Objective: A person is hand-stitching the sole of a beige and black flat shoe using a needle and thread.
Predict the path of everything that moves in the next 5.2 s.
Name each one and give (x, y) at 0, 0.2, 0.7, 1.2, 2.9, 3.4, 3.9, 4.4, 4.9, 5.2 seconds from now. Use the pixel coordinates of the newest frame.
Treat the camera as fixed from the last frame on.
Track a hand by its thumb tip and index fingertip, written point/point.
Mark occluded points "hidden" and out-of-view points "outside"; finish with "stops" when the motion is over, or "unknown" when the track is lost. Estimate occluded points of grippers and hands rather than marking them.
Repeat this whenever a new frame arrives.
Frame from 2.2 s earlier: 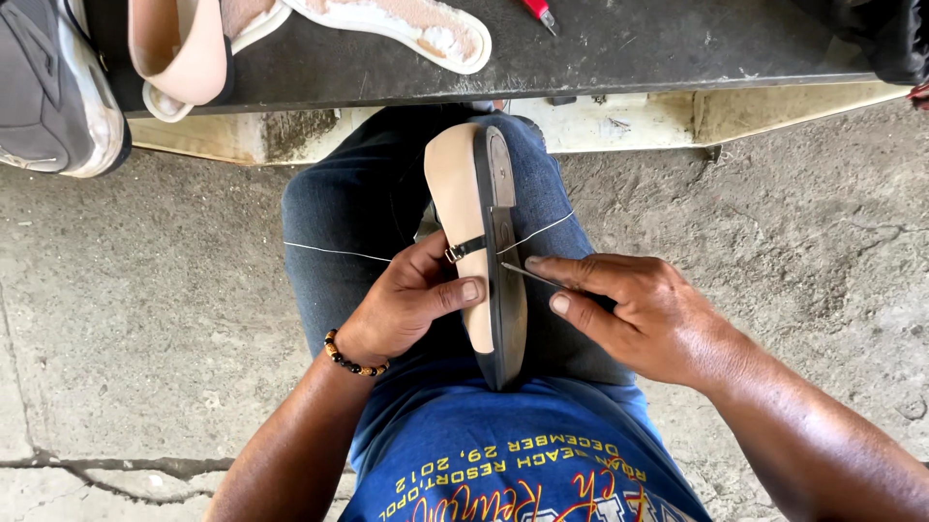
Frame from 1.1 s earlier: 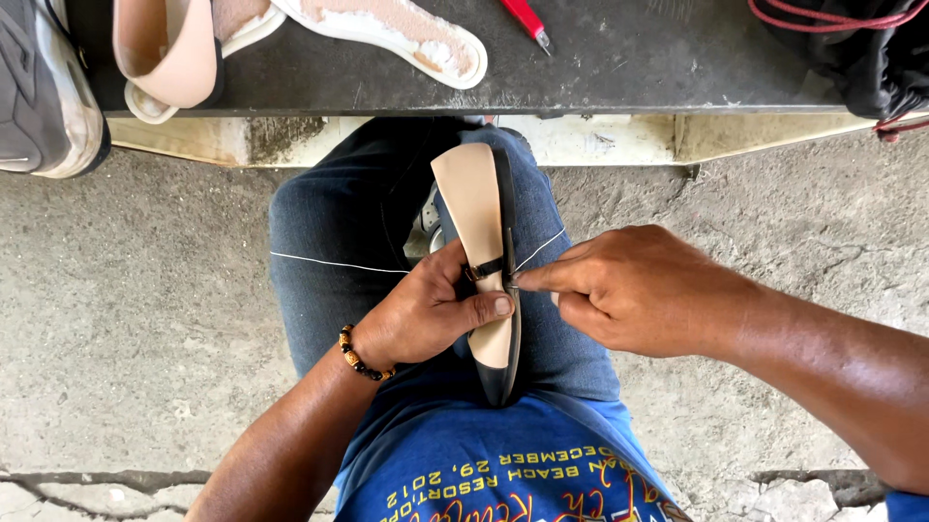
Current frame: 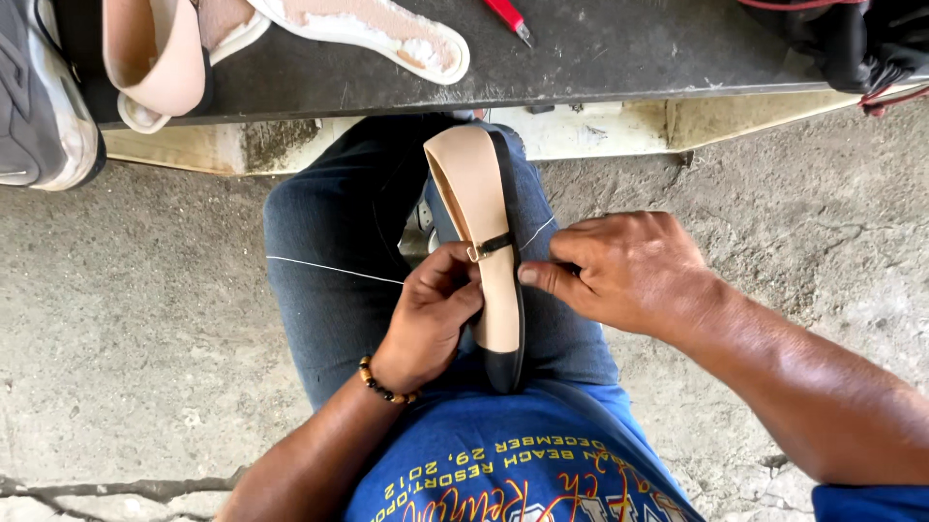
beige and black flat shoe: (485, 254) (475, 258) (470, 255) (466, 257) stops
stitching awl needle: (559, 267) (561, 257) (600, 262) (537, 274) (854, 182) (549, 252) (517, 261) (538, 288) (533, 293) (531, 288)
white thread: (534, 235) (527, 234) (535, 257) (515, 255) (616, 191) (504, 241) (496, 268) (504, 229) stops
left hand: (484, 289)/(483, 268) (472, 280)/(476, 268) (465, 267)/(456, 281) (454, 272)/(444, 252) (486, 317)/(441, 217) (483, 318)/(456, 251) (415, 244)/(391, 262) (467, 300)/(466, 273) (465, 303)/(462, 277) (487, 302)/(492, 264)
right hand: (521, 268)/(574, 280) (518, 273)/(580, 276) (582, 273)/(571, 293) (476, 325)/(518, 296) outside/(909, 111) (518, 284)/(512, 202) (474, 298)/(518, 292) (539, 306)/(517, 272) (535, 302)/(504, 277) (556, 298)/(512, 281)

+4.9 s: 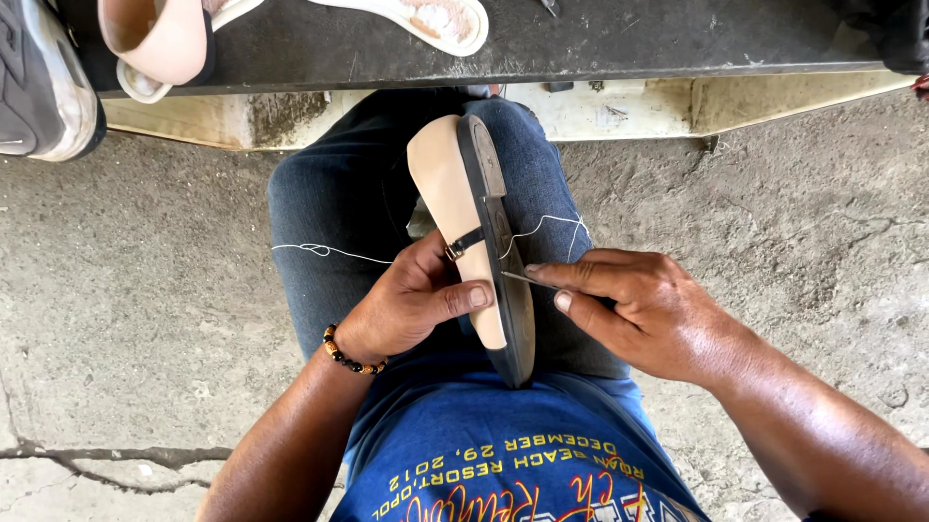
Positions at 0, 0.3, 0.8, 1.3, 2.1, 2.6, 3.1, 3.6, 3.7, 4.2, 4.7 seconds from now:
beige and black flat shoe: (478, 246) (483, 245) (498, 241) (503, 246) (491, 243) (497, 245) (501, 249) (497, 249) (492, 250) (485, 259) (483, 248)
stitching awl needle: (559, 289) (556, 282) (567, 277) (563, 268) (671, 237) (564, 281) (588, 284) (628, 292) (717, 275) (898, 183) (555, 272)
white thread: (534, 228) (534, 228) (534, 228) (481, 267) (581, 257) (457, 248) (553, 279) (568, 263) (617, 241) (659, 195) (524, 273)
left hand: (485, 297)/(483, 269) (509, 297)/(515, 255) (530, 298)/(531, 250) (468, 269)/(484, 263) (486, 271)/(479, 284) (342, 215)/(331, 182) (515, 302)/(494, 288) (505, 299)/(492, 285) (498, 299)/(492, 279) (490, 307)/(492, 280) (458, 270)/(433, 281)
right hand: (561, 298)/(529, 270) (584, 295)/(535, 273) (584, 285)/(544, 269) (553, 281)/(570, 278) (674, 248)/(643, 291) (525, 313)/(547, 297) (584, 291)/(563, 278) (621, 286)/(602, 289) (725, 261)/(708, 261) outside/(883, 133) (497, 313)/(547, 303)

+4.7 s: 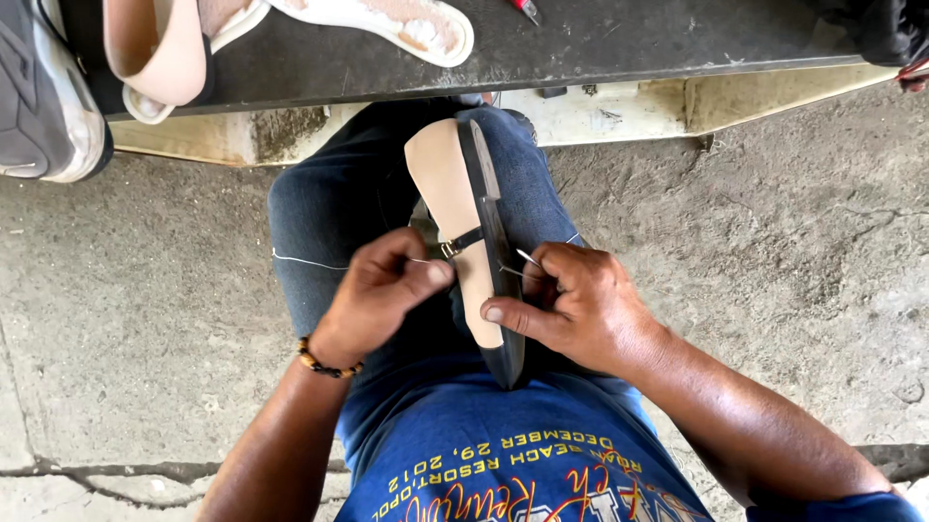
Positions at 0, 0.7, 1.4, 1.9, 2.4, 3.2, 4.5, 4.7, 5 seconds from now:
beige and black flat shoe: (470, 246) (476, 252) (475, 250) (475, 249) (474, 249) (486, 250) (490, 249) stops
stitching awl needle: (540, 267) (561, 305) (551, 295) (539, 290) (533, 290) (560, 278) (590, 292) (625, 274) (560, 282)
white thread: (511, 270) (541, 256) (541, 256) (541, 256) (541, 256) (541, 256) (556, 269) (576, 267) (452, 256)
left hand: (448, 270)/(425, 281) (493, 311)/(498, 278) (497, 306)/(500, 272) (504, 301)/(493, 283) (500, 298)/(499, 275) (535, 300)/(527, 267) (500, 285)/(502, 284) (504, 289)/(504, 278) (360, 224)/(356, 205)
right hand: (486, 309)/(534, 298) (569, 329)/(537, 282) (580, 310)/(534, 282) (559, 299)/(520, 286) (552, 300)/(520, 295) (559, 277)/(537, 279) (580, 291)/(578, 313) (578, 292)/(585, 294) (517, 318)/(547, 303)

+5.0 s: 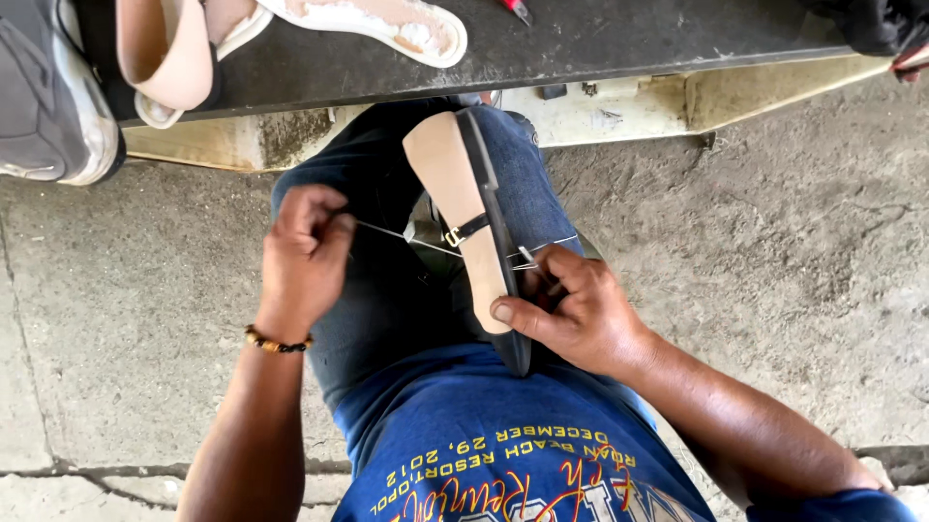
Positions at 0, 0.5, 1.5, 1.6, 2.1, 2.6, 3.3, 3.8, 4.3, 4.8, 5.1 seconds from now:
stitching awl needle: (540, 271) (559, 273) (712, 225) (574, 258) (527, 273) (551, 301) (551, 302) (530, 293) (556, 281) stops
white thread: (436, 248) (528, 271) (621, 199) (558, 222) (505, 281) (530, 247) (530, 247) (530, 247) (448, 264) (347, 300) (527, 259)
left hand: (347, 220)/(343, 201) (487, 284)/(476, 279) (479, 288)/(484, 262) (484, 287)/(479, 283) (425, 256)/(395, 279) (481, 309)/(487, 285) (499, 310)/(502, 290) (503, 303)/(501, 281) (411, 268)/(408, 273) (488, 296)/(493, 291) (480, 290)/(489, 276)
right hand: (498, 306)/(527, 292) (558, 272)/(539, 270) (703, 237)/(688, 242) (537, 285)/(533, 204) (489, 299)/(523, 300) (553, 326)/(526, 283) (577, 318)/(531, 289) (547, 299)/(509, 291) (568, 288)/(554, 276) (536, 295)/(596, 286) (544, 313)/(550, 288)

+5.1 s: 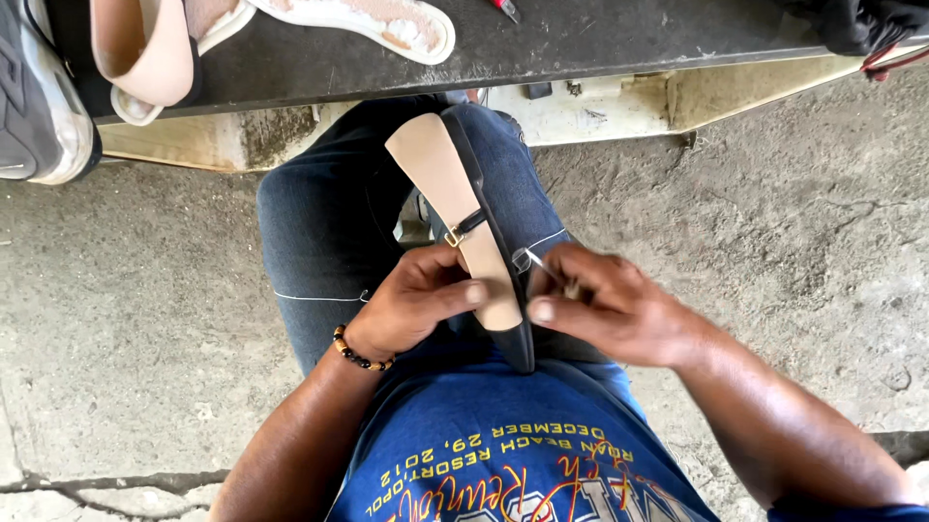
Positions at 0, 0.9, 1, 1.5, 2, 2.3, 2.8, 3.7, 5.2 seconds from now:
stitching awl needle: (557, 278) (552, 273) (557, 274) (559, 279) (889, 214) (530, 259) (529, 281) (558, 316) (541, 303)
white thread: (525, 257) (527, 264) (532, 268) (531, 274) (630, 202) (508, 269) (511, 287) (539, 258) (539, 258)
left hand: (478, 288)/(486, 274) (470, 286)/(460, 267) (486, 283)/(480, 281) (477, 280)/(477, 284) (469, 283)/(478, 277) (479, 281)/(482, 272) (435, 255)/(407, 271) (499, 323)/(495, 296) (519, 317)/(510, 292)
right hand: (542, 310)/(547, 285) (560, 284)/(548, 273) (566, 276)/(548, 270) (564, 279)/(549, 278) (896, 220)/(857, 190) (498, 311)/(521, 263) (490, 310)/(530, 307) (568, 324)/(539, 299) (559, 310)/(525, 299)

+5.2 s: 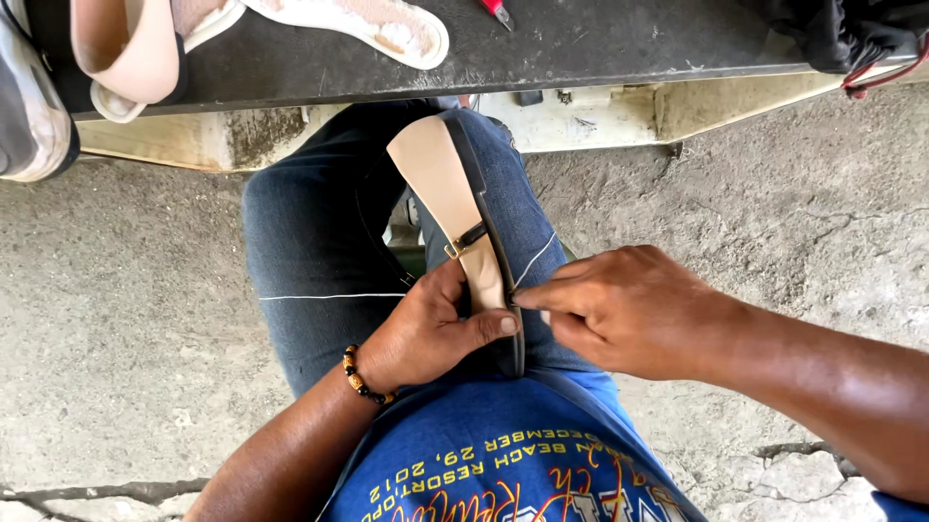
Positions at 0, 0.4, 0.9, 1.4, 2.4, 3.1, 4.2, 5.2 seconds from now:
beige and black flat shoe: (466, 238) (473, 236) (482, 239) (465, 242) (460, 243) (459, 242) (458, 243) (409, 268)
stitching awl needle: (534, 306) (550, 292) (566, 296) (612, 295) (556, 287) (868, 243) (544, 291) (578, 246)
white thread: (534, 260) (441, 285) (543, 263) (565, 288) (528, 285) (635, 230) (514, 293) (478, 281)
left hand: (512, 320)/(503, 294) (387, 294)/(398, 291) (487, 303)/(495, 302) (483, 302)/(482, 293) (482, 304)/(481, 295) (477, 303)/(487, 278) (466, 303)/(445, 307) (370, 327)/(390, 294)
right hand: (552, 314)/(518, 302) (565, 298)/(541, 284) (531, 313)/(600, 306) (591, 305)/(586, 314) (563, 291)/(545, 285) (898, 187)/(878, 199) (491, 333)/(533, 315) (547, 257)/(538, 256)

